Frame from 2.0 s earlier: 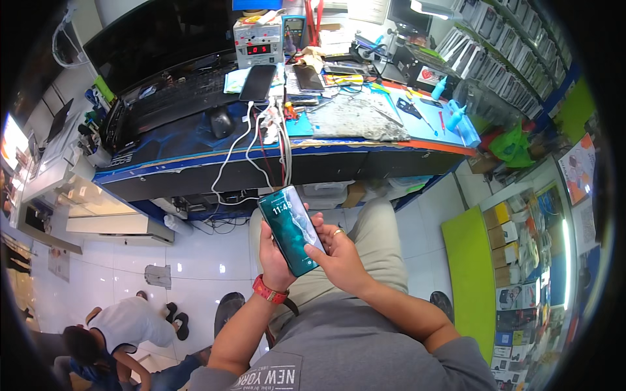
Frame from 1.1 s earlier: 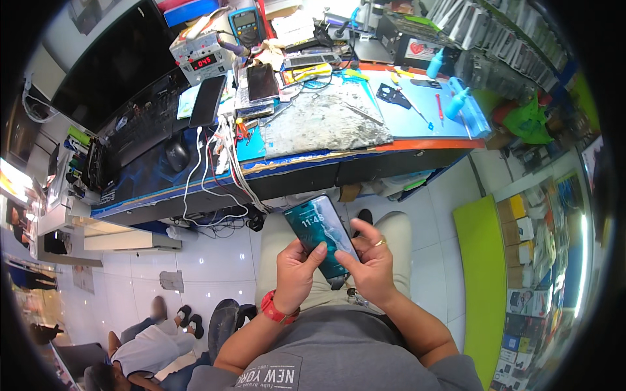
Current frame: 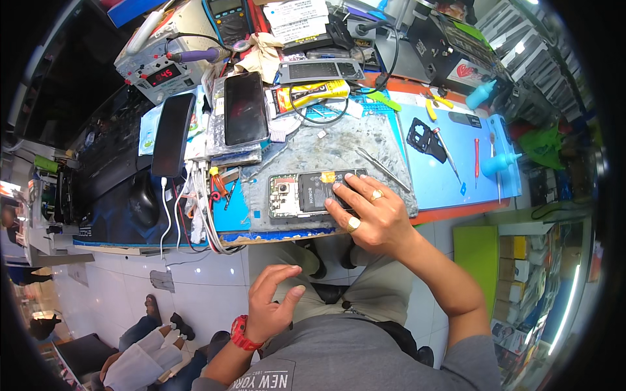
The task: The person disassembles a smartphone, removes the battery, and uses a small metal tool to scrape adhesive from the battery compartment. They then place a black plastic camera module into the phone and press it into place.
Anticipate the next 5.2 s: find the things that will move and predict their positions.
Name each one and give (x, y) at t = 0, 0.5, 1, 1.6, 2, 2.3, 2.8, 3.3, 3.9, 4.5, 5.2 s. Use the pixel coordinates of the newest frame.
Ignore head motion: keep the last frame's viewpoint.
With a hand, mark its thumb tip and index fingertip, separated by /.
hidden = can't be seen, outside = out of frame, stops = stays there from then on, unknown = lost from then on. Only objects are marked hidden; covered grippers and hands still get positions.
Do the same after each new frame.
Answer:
smartphone with open back: (318, 194) (322, 182) (331, 191) stops
black tape dispenser: hidden hidden hidden hidden hidden hidden hidden hidden (464, 192) (451, 166) (450, 151)
left hand: (303, 287)/(297, 269) (302, 218)/(300, 194) (304, 196)/(298, 177) (290, 196)/(288, 171) (309, 212)/(301, 188) (314, 214)/(305, 185) (322, 217)/(311, 188) (332, 219)/(321, 190) (333, 228)/(326, 197) (322, 221)/(316, 190) (334, 224)/(325, 192)
right hand: (343, 218)/(331, 202) (336, 224)/(334, 201) (547, 324)/(549, 329) unknown

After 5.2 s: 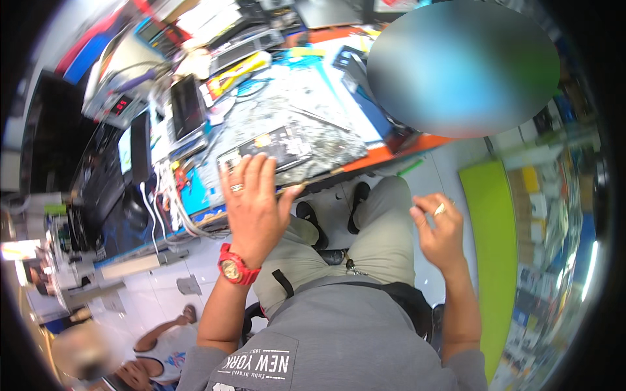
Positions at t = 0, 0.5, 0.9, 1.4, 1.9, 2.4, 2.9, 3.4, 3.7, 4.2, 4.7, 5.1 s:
left hand: (292, 188)/(270, 160) (309, 195)/(283, 166) (313, 199)/(287, 169) (311, 197)/(286, 168) (309, 196)/(286, 168) (299, 187)/(281, 164) (294, 175)/(279, 138) (306, 176)/(282, 132) stops
right hand: (411, 211)/(416, 201) (285, 146)/(286, 138) (274, 140)/(276, 136) (278, 136)/(273, 134) (280, 133)/(277, 128) (292, 126)/(291, 123) (299, 125)/(299, 118) (314, 122)/(303, 120) (328, 129)/(305, 129) (323, 133)/(308, 131) (315, 129)/(305, 128) (307, 131)/(305, 130)

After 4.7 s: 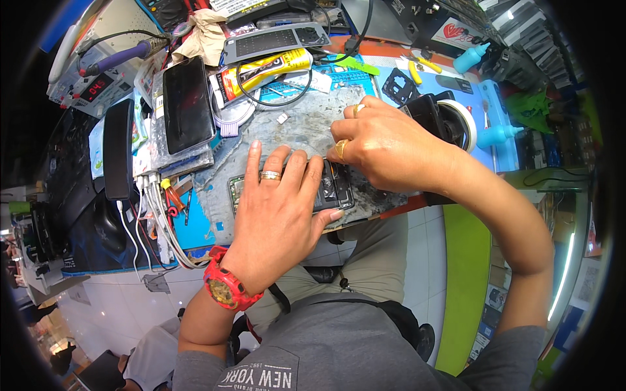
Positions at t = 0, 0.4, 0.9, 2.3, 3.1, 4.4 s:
left hand: (334, 211)/(316, 159) (333, 213)/(317, 157) (333, 213)/(317, 158) (332, 213)/(317, 158) (325, 210)/(313, 157) (321, 209)/(307, 157)
right hand: (353, 160)/(339, 156) (341, 160)/(337, 157) (341, 158)/(335, 153) (391, 133)/(390, 124) (472, 173)/(465, 178) (457, 202)/(451, 204)

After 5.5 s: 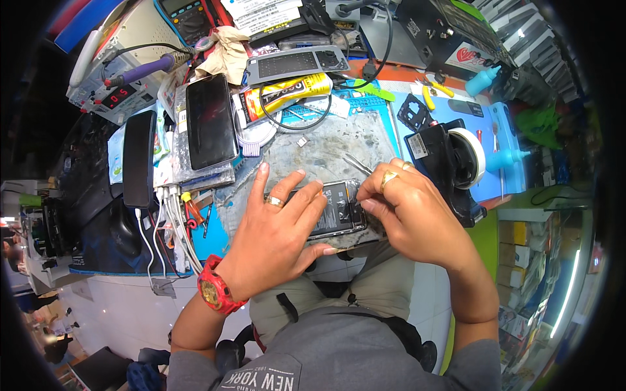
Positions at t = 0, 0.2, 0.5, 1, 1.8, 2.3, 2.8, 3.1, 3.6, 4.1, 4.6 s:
left hand: (327, 249)/(322, 200) (329, 248)/(323, 201) (331, 248)/(323, 204) (331, 248)/(325, 204) (327, 249)/(322, 205) (326, 251)/(323, 206) (327, 251)/(323, 208) stops
right hand: (368, 207)/(369, 201) (363, 193)/(365, 192) (363, 189)/(362, 187) (354, 188)/(347, 172) (354, 195)/(350, 181) (343, 191)/(336, 178) (324, 192)/(315, 174) (323, 194)/(316, 176) (324, 199)/(316, 177) (319, 199)/(314, 181) (322, 217)/(314, 185)

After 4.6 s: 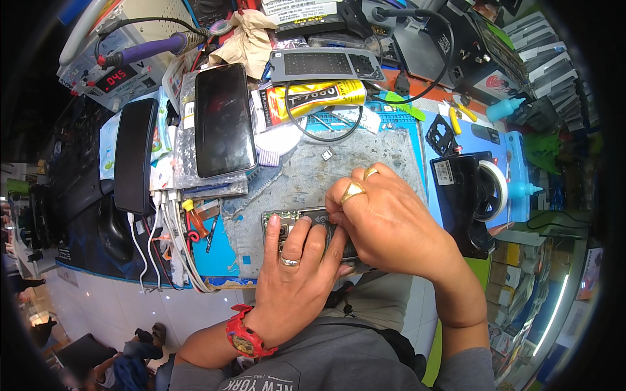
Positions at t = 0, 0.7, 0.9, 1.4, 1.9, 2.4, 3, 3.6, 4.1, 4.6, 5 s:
left hand: (343, 267)/(337, 230) (340, 268)/(339, 231) (346, 266)/(344, 225) (341, 267)/(341, 234) (344, 269)/(344, 227) (341, 258)/(332, 235) (336, 255)/(331, 253) (319, 256)/(318, 235) (289, 232)/(314, 212) (290, 222)/(323, 207) (299, 210)/(331, 205)
right hand: (339, 238)/(337, 204) (337, 213)/(334, 193) (345, 208)/(343, 195) (343, 216)/(344, 206) (348, 214)/(347, 186) (363, 249)/(357, 205) (372, 253)/(378, 211) (370, 236)/(378, 236) (378, 219)/(384, 222) (372, 225)/(376, 227) (369, 224)/(372, 228)

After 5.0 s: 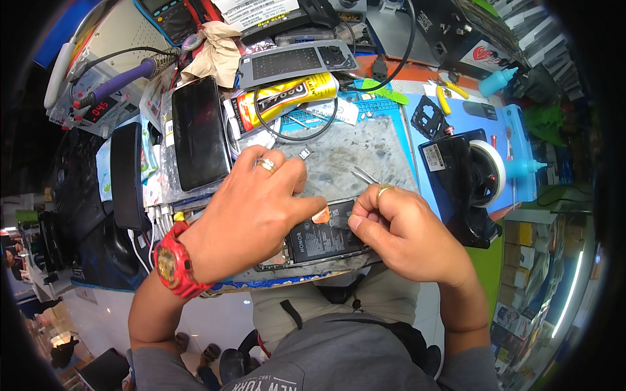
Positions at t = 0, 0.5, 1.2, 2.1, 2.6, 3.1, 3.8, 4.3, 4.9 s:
left hand: (284, 212)/(316, 204) (280, 199)/(317, 203) (280, 198)/(318, 204) (279, 198)/(318, 202) (278, 199)/(317, 201) (282, 207)/(308, 199) (281, 228)/(303, 207) (279, 235)/(306, 206) (282, 236)/(309, 208)
right hand: (355, 220)/(361, 223) (328, 211)/(337, 215) (329, 208)/(342, 213) (331, 207)/(341, 196) (335, 218)/(333, 211) (348, 223)/(327, 214) (343, 220)/(333, 210) (355, 215)/(351, 203) (370, 218)/(349, 197)

